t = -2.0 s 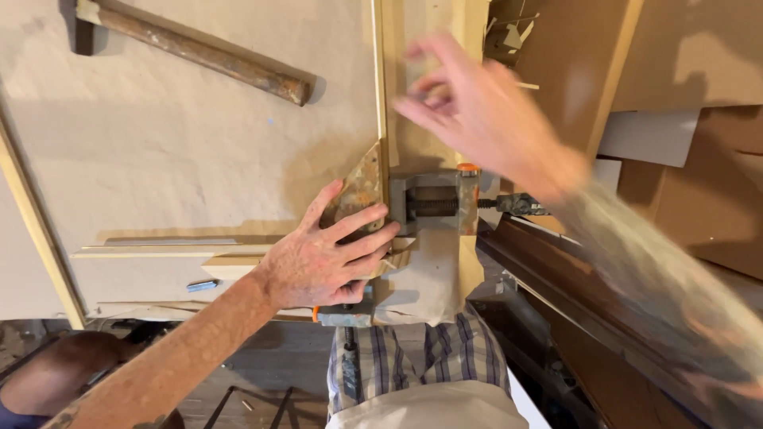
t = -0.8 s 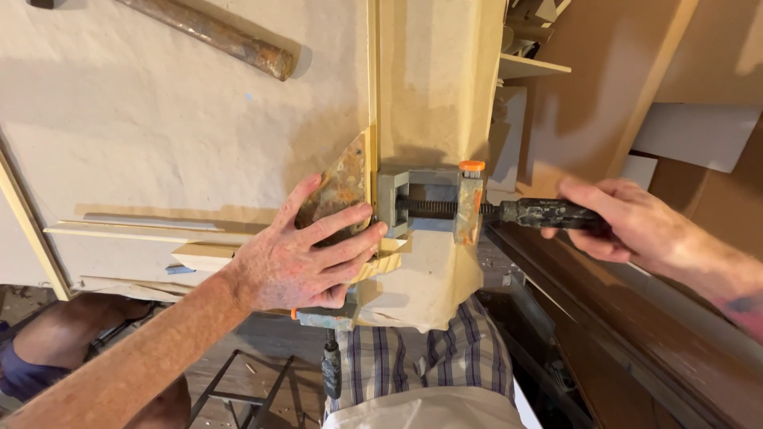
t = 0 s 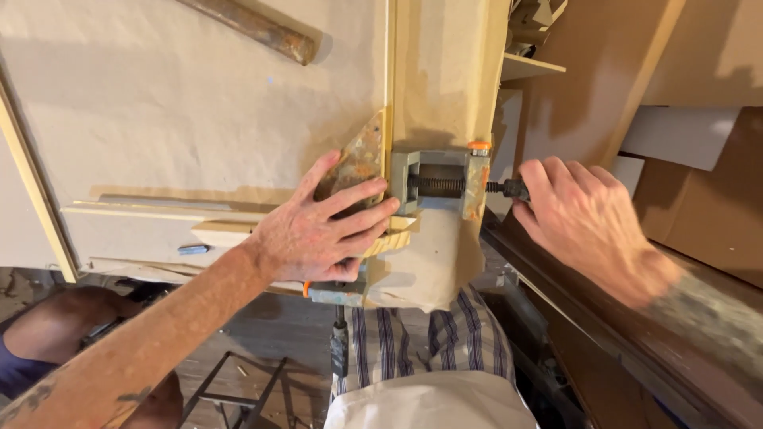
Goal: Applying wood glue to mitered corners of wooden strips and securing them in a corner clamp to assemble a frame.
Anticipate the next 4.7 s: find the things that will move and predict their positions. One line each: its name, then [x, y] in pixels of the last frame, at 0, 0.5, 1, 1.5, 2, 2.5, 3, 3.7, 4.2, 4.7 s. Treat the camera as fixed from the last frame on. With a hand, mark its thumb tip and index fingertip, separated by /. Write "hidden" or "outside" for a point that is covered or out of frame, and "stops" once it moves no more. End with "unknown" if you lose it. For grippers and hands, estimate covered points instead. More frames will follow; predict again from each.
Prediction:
black clamp screw handle: [546, 193] [550, 193] [558, 187] [568, 181] [554, 184] [554, 184] [554, 184] [555, 185] [543, 193] [541, 192]
short thin mitered frame strip: [217, 216] [217, 216] [217, 216] [217, 216] [209, 221] [198, 211] [185, 206] [178, 223] stops
left hand: [364, 256]/[387, 219] [357, 255]/[375, 227] [354, 253]/[371, 224] [360, 254]/[380, 227] [359, 261]/[377, 224] [361, 254]/[380, 220] [358, 254]/[378, 221] [352, 254]/[368, 216] [346, 260]/[360, 223] [348, 261]/[362, 224]
right hand: [516, 198]/[540, 183] [518, 198]/[547, 195] [515, 194]/[546, 180] [531, 192]/[558, 191] [389, 238]/[401, 244] [397, 226]/[403, 236] [395, 226]/[404, 231] [520, 190]/[547, 187] [509, 204]/[545, 215] [518, 228]/[553, 227]

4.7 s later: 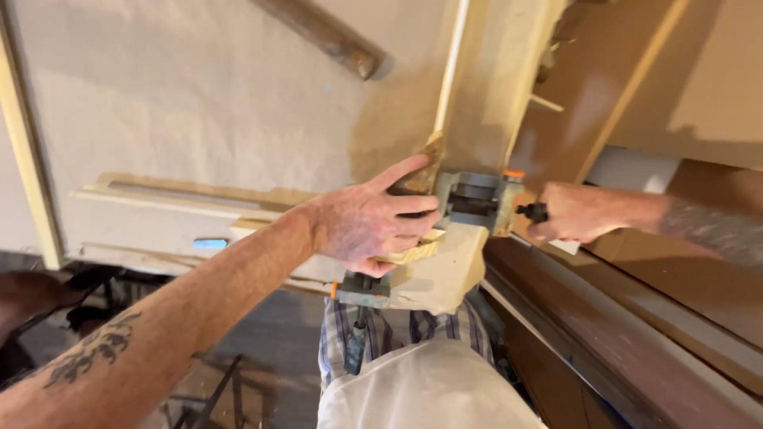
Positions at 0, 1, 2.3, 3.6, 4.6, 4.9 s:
black clamp screw handle: [354, 349] [354, 349] [359, 348] [385, 353] stops
short thin mitered frame strip: [238, 210] [238, 210] [238, 210] [311, 218] stops
pale angled wooden spacer block: [328, 238] [328, 238] [328, 238] [353, 241] stops
left hand: [394, 264]/[407, 231] [406, 257]/[415, 224] [403, 254]/[423, 222] [283, 219]/[293, 217] [295, 220]/[308, 216] [292, 219]/[305, 213]
right hand: [529, 244]/[559, 246] [410, 327]/[389, 322] [336, 351]/[369, 349] [361, 258]/[401, 249] stops

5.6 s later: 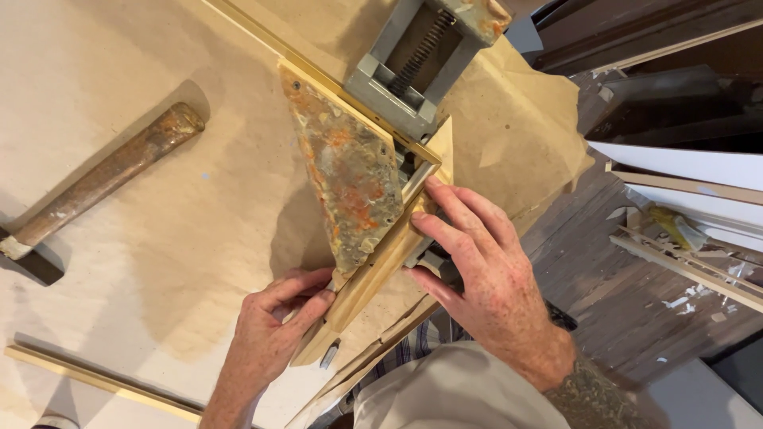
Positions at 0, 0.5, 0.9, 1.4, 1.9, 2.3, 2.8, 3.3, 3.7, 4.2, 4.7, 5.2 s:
black clamp screw handle: [560, 317] [560, 317] [560, 317] [560, 317] [560, 317] [560, 317] [560, 317] [560, 317] [560, 317] [560, 317] [560, 317] [533, 310]
right hand: [405, 266]/[418, 215] [405, 264]/[418, 215] [436, 263]/[433, 210] [447, 152]/[478, 118] [559, 171]/[555, 165] [560, 297]/[560, 243] [421, 259]/[390, 244] [427, 247]/[397, 233] [428, 251]/[408, 225] [460, 188]/[436, 166] [495, 191]/[485, 172] [528, 332]/[548, 297]

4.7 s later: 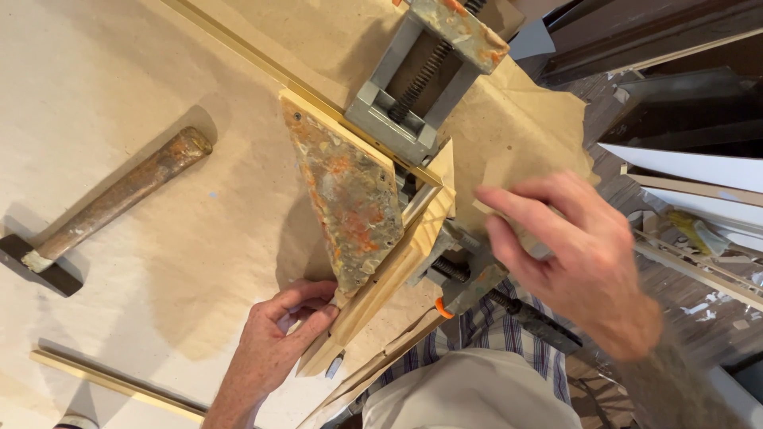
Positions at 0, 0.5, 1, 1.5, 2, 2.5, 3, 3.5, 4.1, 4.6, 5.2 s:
black clamp screw handle: [546, 327] [538, 328] [537, 326] [536, 324] [539, 326] [533, 328] [532, 324] [536, 319] [527, 321] [520, 321] [514, 312]
short thin mitered frame strip: [340, 303] [335, 302] [333, 300] [334, 300] [334, 302] [332, 303] [330, 301] [305, 318] stops
left hand: [333, 312]/[340, 293] [328, 311]/[336, 293] [326, 311]/[333, 292] [327, 312]/[333, 293] [327, 313]/[335, 294] [326, 313]/[332, 295] [325, 312]/[331, 294] [467, 269]/[413, 191] [413, 227]/[395, 234] [409, 150]/[333, 64] [411, 145]/[345, 57]
right hand: [497, 214]/[487, 196] [533, 349]/[553, 314] [538, 346]/[543, 307] [548, 341]/[536, 308] [547, 309]/[522, 350] [531, 347]/[540, 314] [542, 337]/[528, 332] [540, 329]/[525, 315] [533, 333]/[518, 310] [490, 324]/[504, 312] [489, 320]/[504, 310]

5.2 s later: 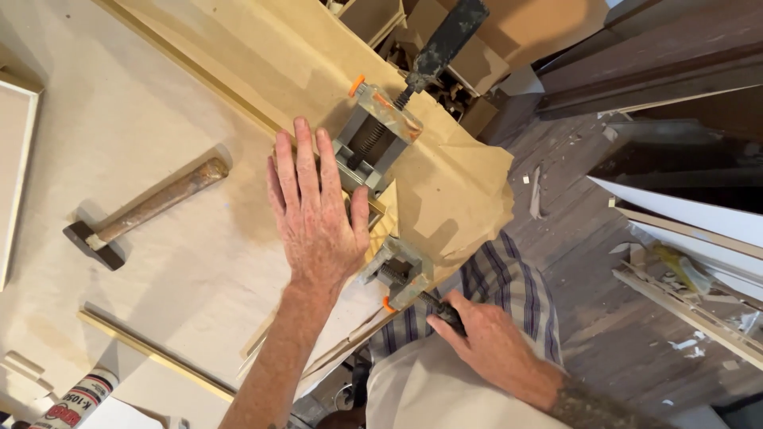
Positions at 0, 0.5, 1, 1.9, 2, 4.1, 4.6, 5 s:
black clamp screw handle: [448, 316] [460, 312] [455, 308] [476, 321] stops
small blue-silver strip of brad nails: [312, 346] [312, 346] [312, 346] [312, 346] [312, 346] [319, 353] [343, 352] [357, 404]
left hand: [368, 188]/[322, 134] [375, 182]/[325, 124] [367, 177]/[324, 126] [372, 172]/[336, 126] [373, 172]/[336, 125] [307, 422]/[290, 407] [326, 414]/[315, 393] outside
right hand: [432, 321]/[448, 315] [438, 319]/[466, 334] [434, 321]/[468, 333] [405, 215]/[418, 185] [402, 214]/[413, 185] outside outside/[307, 427] outside

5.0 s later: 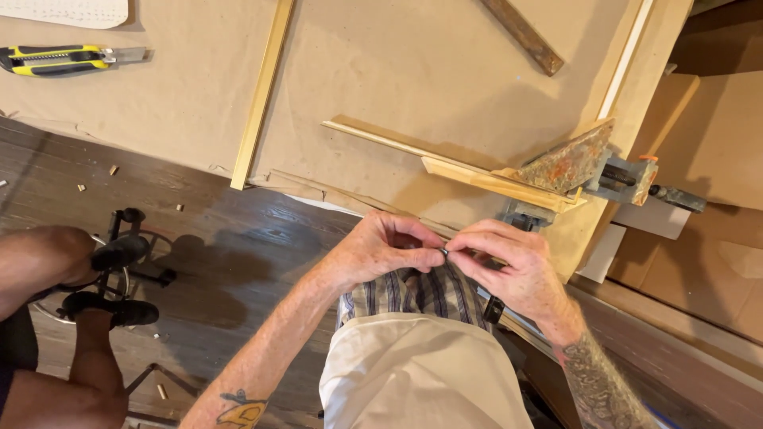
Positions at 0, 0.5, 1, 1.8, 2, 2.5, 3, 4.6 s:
small blue-silver strip of brad nails: [439, 251] [431, 264] [419, 269] [400, 213] [396, 202] [402, 184] stops
single tiny brad nail: hidden hidden hidden [485, 245] [489, 247] [613, 253] [582, 194] [576, 195]
left hand: [441, 265]/[443, 247] [429, 274]/[434, 262] [421, 287]/[422, 273] [421, 248]/[420, 236] [410, 206]/[410, 196] [464, 217]/[466, 205] [572, 190]/[572, 198] [568, 191]/[572, 205]
right hand: [453, 252]/[447, 247] [465, 259]/[456, 279] [427, 287]/[415, 273] [483, 253]/[481, 255] [499, 251]/[489, 251] [613, 258]/[613, 251] [589, 194]/[586, 192] [581, 196]/[580, 189]

